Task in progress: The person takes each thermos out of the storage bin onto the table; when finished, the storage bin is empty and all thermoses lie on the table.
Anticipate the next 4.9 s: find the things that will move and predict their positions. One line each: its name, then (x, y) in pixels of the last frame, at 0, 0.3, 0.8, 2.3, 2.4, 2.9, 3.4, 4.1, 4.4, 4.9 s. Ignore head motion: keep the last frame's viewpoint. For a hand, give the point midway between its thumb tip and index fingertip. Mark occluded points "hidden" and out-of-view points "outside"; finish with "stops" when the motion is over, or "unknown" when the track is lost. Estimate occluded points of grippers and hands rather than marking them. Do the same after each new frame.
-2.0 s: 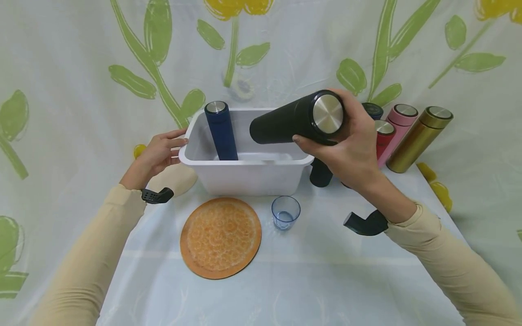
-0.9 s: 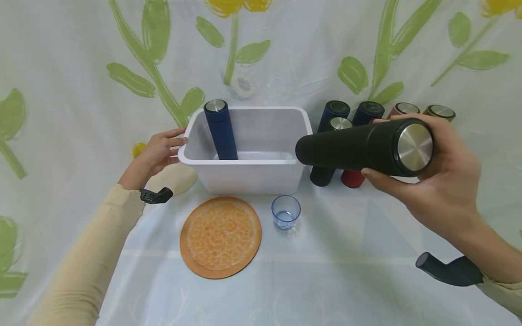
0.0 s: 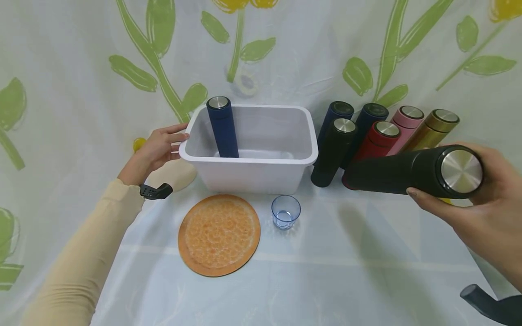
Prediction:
black thermos with steel cap: (412, 172) (422, 174) (428, 175) (412, 161) (411, 161) (405, 157) (404, 157) (405, 158) (409, 157) (409, 157)
right hand: (428, 174) (438, 174) (441, 169) (421, 147) (419, 145) (416, 139) (414, 138) (427, 138) (433, 137) (439, 140)

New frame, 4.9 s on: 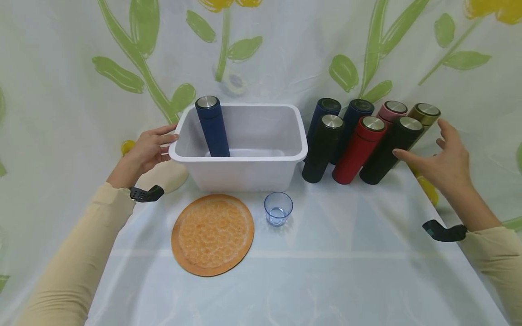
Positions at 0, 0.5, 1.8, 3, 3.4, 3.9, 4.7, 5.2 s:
right hand: (421, 133) (412, 132) (341, 137) (295, 122) (279, 116) (268, 107) (251, 95) (242, 96)

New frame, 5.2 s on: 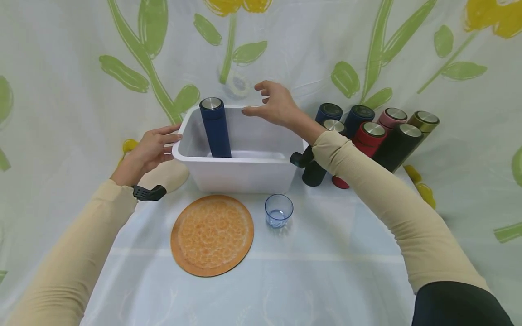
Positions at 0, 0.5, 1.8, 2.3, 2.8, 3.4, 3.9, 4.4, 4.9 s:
navy blue thermos with steel cap: (215, 129) (215, 129) (215, 129) (215, 129) (215, 129) (217, 128) (216, 120) (227, 109) (238, 99)
right hand: (247, 99) (241, 102) (219, 102) (212, 102) (207, 108) (207, 110) (207, 100) (220, 88) (236, 80)

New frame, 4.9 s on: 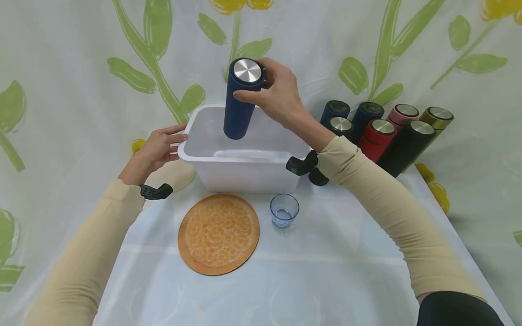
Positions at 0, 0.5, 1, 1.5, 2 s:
navy blue thermos with steel cap: (241, 99) (259, 96) (289, 100) (317, 108) (347, 120)
right hand: (239, 80) (264, 81) (304, 86) (341, 97) (376, 115)

